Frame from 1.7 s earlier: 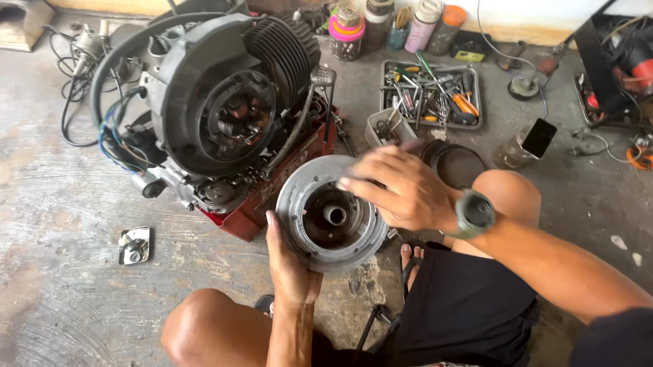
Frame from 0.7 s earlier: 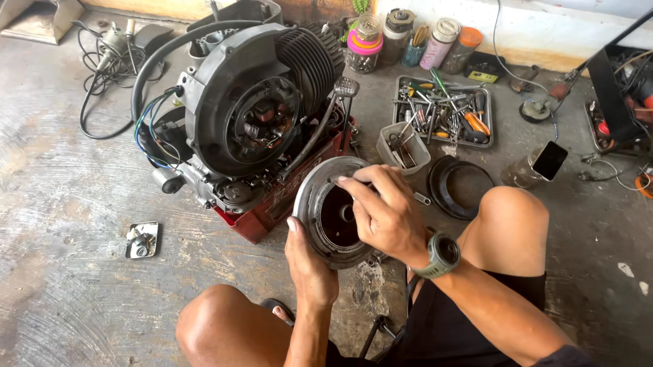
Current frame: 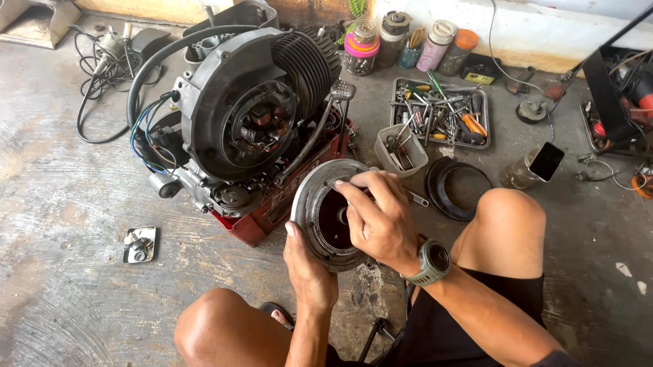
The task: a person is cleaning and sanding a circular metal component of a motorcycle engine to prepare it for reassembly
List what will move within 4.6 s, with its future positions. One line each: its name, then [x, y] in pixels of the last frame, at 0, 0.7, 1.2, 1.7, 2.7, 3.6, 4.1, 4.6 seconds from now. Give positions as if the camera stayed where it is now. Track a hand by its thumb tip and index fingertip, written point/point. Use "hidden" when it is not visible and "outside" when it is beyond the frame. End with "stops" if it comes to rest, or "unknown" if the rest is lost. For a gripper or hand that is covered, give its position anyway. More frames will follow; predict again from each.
round metal flywheel: [339, 215] [340, 215] [344, 216] [342, 218] [340, 224] [342, 228] stops
reddish-brown sandpaper piece: hidden hidden hidden hidden [377, 184] [344, 165] [357, 178] [348, 187]
right hand: [357, 195]/[339, 183] [352, 194]/[342, 180] [353, 196]/[341, 189] [344, 209]/[328, 203] [331, 217]/[320, 220] [332, 202]/[316, 207] [342, 225]/[321, 233] [332, 226]/[315, 231]

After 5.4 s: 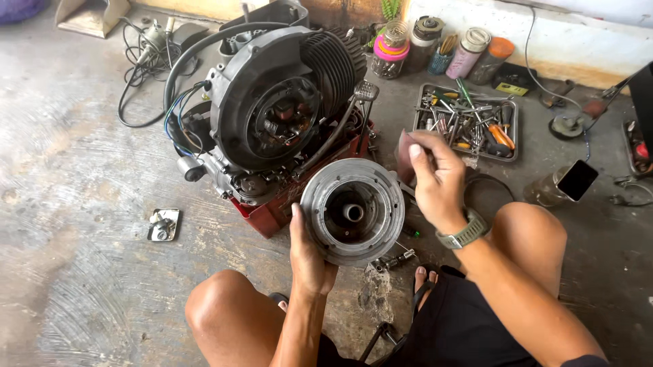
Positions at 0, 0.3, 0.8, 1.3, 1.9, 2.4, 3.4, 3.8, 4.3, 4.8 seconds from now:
round metal flywheel: [352, 212] [362, 211] [344, 196] [357, 202] [388, 193] [400, 187] [391, 192] [380, 202] [369, 189] [366, 189]
reddish-brown sandpaper piece: [406, 155] [411, 158] [396, 197] [375, 247] [378, 245] stops
left hand: [291, 199]/[328, 186] [301, 200]/[338, 186] [296, 190]/[322, 176] [328, 177]/[335, 186] [345, 164]/[363, 173] [358, 163]/[389, 165] [334, 174]/[379, 167] [330, 174]/[369, 170] [324, 173]/[366, 169] [320, 183]/[350, 163]
right hand: [416, 146]/[406, 137] [405, 162]/[398, 150] [389, 182]/[388, 177] [368, 229]/[371, 230] [420, 165]/[389, 170] [429, 157]/[412, 153] [423, 156]/[411, 142] [387, 198]/[372, 158] [355, 235]/[336, 191] [388, 187]/[388, 147]

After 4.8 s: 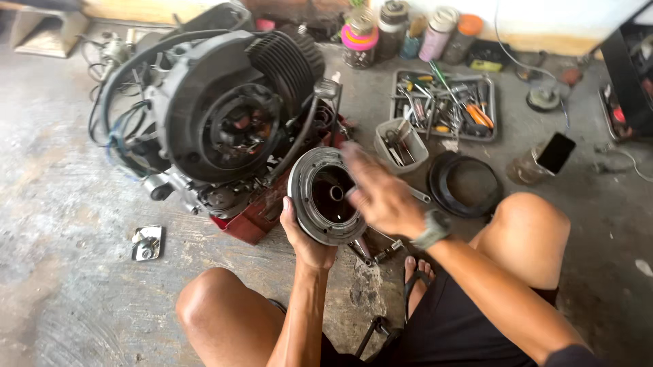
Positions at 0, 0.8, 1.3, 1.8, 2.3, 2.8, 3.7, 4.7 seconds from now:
round metal flywheel: [329, 196] [320, 190] [318, 184] [312, 186] [318, 188] [323, 195] [309, 197] [312, 195]
reddish-brown sandpaper piece: [361, 248] [361, 248] [361, 248] [361, 248] [361, 248] [361, 248] [361, 248] [348, 216]
left hand: [278, 197]/[311, 170] [275, 198]/[301, 170] [264, 196]/[289, 168] [249, 201]/[283, 164] [255, 204]/[287, 170] [269, 191]/[308, 162] [263, 188]/[293, 170] [264, 191]/[301, 172]
right hand: [349, 191]/[343, 150] [340, 216]/[340, 173] [373, 226]/[367, 194] [379, 208]/[375, 167] [341, 249]/[335, 203] [314, 230]/[341, 156] [362, 197]/[365, 204] [348, 222]/[345, 208]

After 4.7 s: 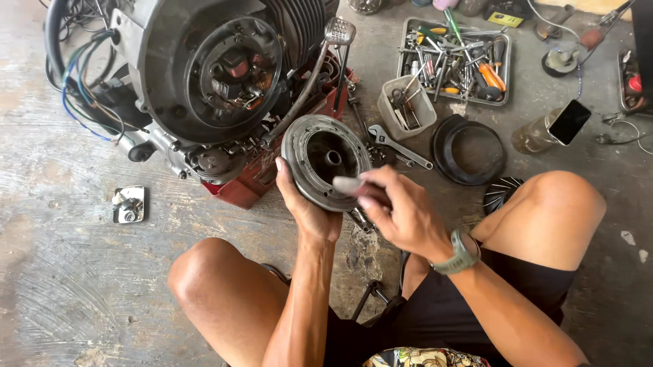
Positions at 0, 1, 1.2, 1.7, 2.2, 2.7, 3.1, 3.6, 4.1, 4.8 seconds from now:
round metal flywheel: [326, 163] [324, 159] [326, 160] [308, 168] [307, 166] [314, 161] [309, 159] [312, 163] [323, 165] [335, 170]
reddish-brown sandpaper piece: [367, 190] [374, 203] [376, 201] [373, 192] [371, 185] [371, 185] [371, 185] [371, 185] hidden hidden
small dark metal scraper: hidden hidden hidden hidden hidden [341, 193] [378, 174] [366, 177] [356, 207] [336, 173]
left hand: [273, 156]/[313, 135] [278, 166]/[306, 132] [281, 169]/[309, 135] [263, 174]/[289, 142] [267, 165]/[292, 142] [266, 166]/[294, 136] [259, 170]/[286, 136] [259, 170]/[289, 134] [257, 171]/[296, 135] [284, 168]/[325, 136]
right hand: [367, 197]/[364, 181] [364, 218]/[362, 192] [370, 218]/[367, 201] [367, 187]/[370, 168] [339, 201]/[344, 193] [358, 193]/[356, 201] [396, 177]/[398, 184] [385, 180]/[390, 188] [373, 204]/[380, 208] [353, 168]/[368, 175]

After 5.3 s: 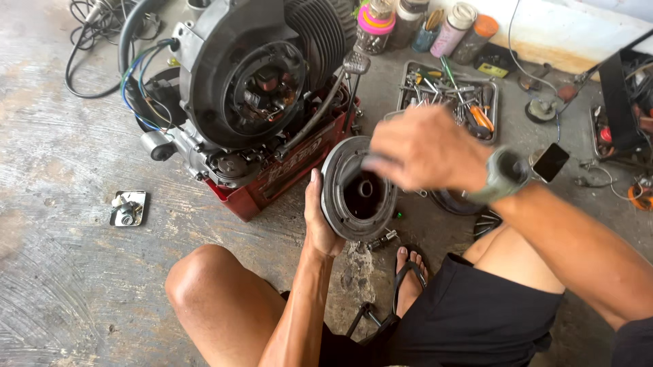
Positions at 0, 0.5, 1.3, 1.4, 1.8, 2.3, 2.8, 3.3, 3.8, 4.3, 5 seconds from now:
round metal flywheel: [359, 189] [363, 189] [361, 191] [360, 192] [357, 189] [357, 188] [351, 184] [348, 180] [366, 194] [366, 202] [368, 195]
small dark metal scraper: [355, 170] [354, 170] [350, 164] [347, 167] [344, 162] [348, 157] [343, 164] [373, 136] [385, 150] [382, 163] [397, 160]
left hand: [309, 168]/[345, 152] [317, 162]/[358, 154] [310, 159]/[356, 156] [310, 159]/[359, 157] [309, 160]/[352, 154] [304, 159]/[345, 152] [308, 166]/[343, 154] [291, 167]/[327, 149] [329, 168]/[342, 170] [360, 196]/[336, 181] [355, 184]/[340, 165]
right hand: [365, 162]/[382, 156] [359, 161]/[370, 149] [354, 156]/[361, 141] [347, 164]/[355, 149] [350, 157]/[354, 145] [356, 146]/[360, 135] [351, 150]/[361, 153] [390, 133]/[390, 155] [391, 154]/[394, 171] [392, 171]/[392, 184] [403, 164]/[405, 166]

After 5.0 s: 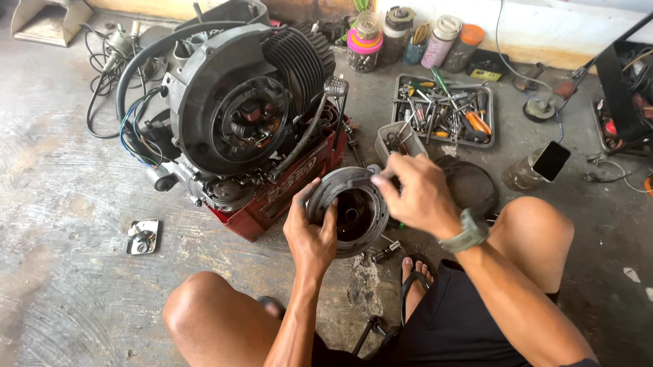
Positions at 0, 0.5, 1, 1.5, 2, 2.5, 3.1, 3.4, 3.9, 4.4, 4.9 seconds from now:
round metal flywheel: [348, 211] [348, 209] [343, 209] [331, 202] [330, 195] [327, 183] [329, 187] [331, 185] [331, 185] [331, 182] [336, 193]
small dark metal scraper: [373, 175] [357, 178] [361, 179] [373, 168] [372, 181] [365, 187] [368, 195] [369, 189] [369, 206] [348, 219] [398, 149]
left hand: [335, 201]/[319, 184] [334, 199]/[318, 184] [331, 200]/[311, 188] [318, 192]/[293, 178] [306, 186]/[279, 177] [306, 172]/[281, 166] [309, 175]/[284, 168] [309, 174]/[285, 168] [308, 174]/[283, 170] [308, 174]/[282, 171] [314, 183]/[287, 172]
right hand: [379, 179]/[382, 181] [365, 181]/[372, 180] [368, 181]/[375, 179] [378, 177]/[388, 176] [384, 194]/[393, 194] [377, 184]/[385, 182] [367, 190]/[383, 192] [379, 183]/[394, 186] [372, 197]/[386, 196] [358, 213]/[367, 210] [409, 151]/[399, 171]

